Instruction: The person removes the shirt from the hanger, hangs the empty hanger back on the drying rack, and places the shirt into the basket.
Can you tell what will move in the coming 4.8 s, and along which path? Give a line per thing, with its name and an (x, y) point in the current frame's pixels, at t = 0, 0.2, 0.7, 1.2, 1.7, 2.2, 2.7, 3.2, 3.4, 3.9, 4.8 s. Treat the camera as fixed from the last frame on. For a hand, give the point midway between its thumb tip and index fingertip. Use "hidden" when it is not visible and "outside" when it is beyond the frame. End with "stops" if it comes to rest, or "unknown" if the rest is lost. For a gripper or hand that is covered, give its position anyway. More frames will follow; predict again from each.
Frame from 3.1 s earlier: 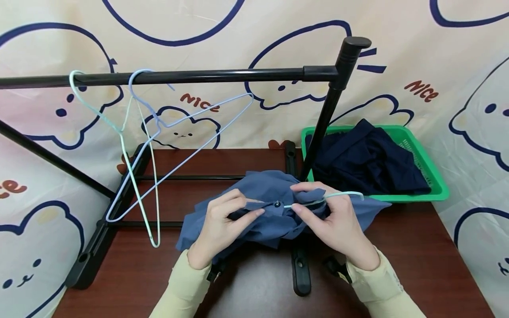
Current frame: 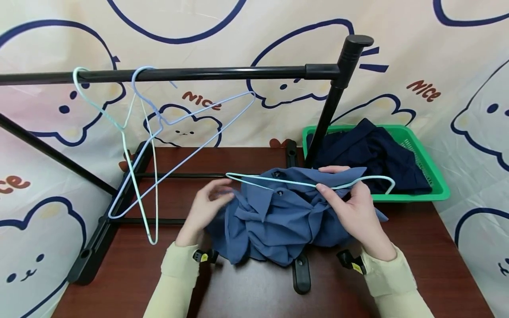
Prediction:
blue button-up shirt: (285, 216) (279, 221) (277, 226) (279, 227) (278, 227) (278, 230) stops
pale mint wire hanger: (306, 185) (295, 188) (274, 191) (258, 199) (246, 196) (226, 205) (201, 205) (170, 211) (158, 213) (148, 216) (132, 214)
left hand: (226, 187) (213, 173) (265, 193) (266, 196) (241, 184) (219, 178) (186, 178) (154, 186) (143, 190) (127, 193) (105, 195)
right hand: (314, 178) (302, 182) (276, 190) (276, 197) (284, 192) (285, 195) (289, 194) (291, 193) (293, 193) (299, 185) (287, 125)

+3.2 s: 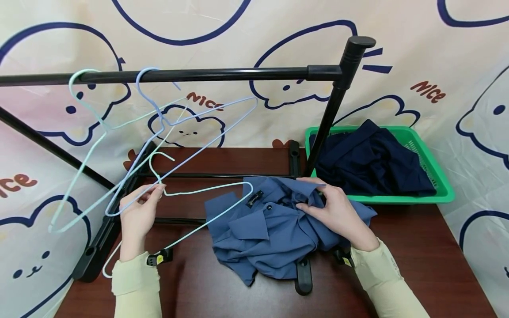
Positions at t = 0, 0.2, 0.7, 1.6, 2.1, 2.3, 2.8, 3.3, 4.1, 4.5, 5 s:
pale mint wire hanger: (173, 210) (161, 213) (151, 215) (136, 213) (122, 194) (119, 190) (102, 176) (82, 160) (74, 128) (79, 140) (80, 143)
left hand: (157, 186) (146, 189) (132, 192) (110, 194) (91, 188) (86, 185) (67, 176) (38, 160) (30, 116) (45, 125) (40, 128)
right hand: (293, 194) (295, 193) (301, 186) (288, 126) (257, 74) (254, 70) stops

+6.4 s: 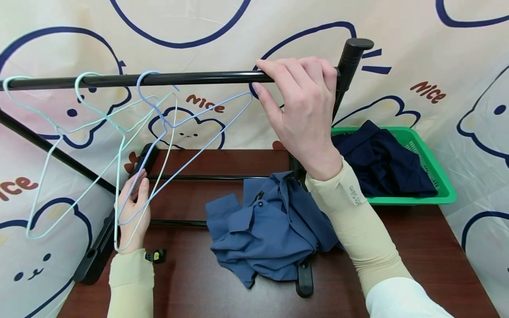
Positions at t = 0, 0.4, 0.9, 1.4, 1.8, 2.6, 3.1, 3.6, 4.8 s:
left hand: (139, 175) (155, 169) (177, 173) (206, 177) (227, 189) (258, 230) (266, 240) (262, 232) (255, 222)
right hand: (251, 70) (251, 70) (251, 69) (251, 69) (249, 74) (259, 170) (286, 224) (286, 241) (283, 222)

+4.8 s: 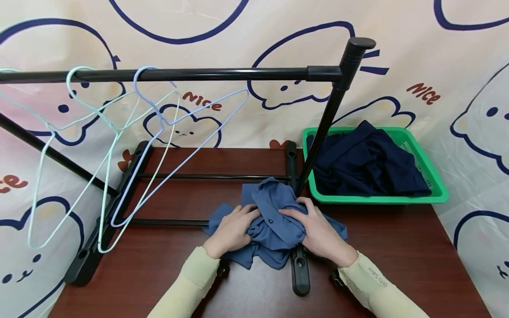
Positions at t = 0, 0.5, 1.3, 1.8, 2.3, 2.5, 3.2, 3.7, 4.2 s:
blue button-up shirt: (274, 223) (282, 217) (407, 140) (380, 160) (373, 159) (373, 161) stops
left hand: (252, 221) (261, 216) (365, 151) (364, 174) (348, 173) (344, 168) (350, 178) (349, 176) (346, 176)
right hand: (280, 221) (292, 218) (423, 140) (398, 157) (388, 150) (370, 156) (358, 169) stops

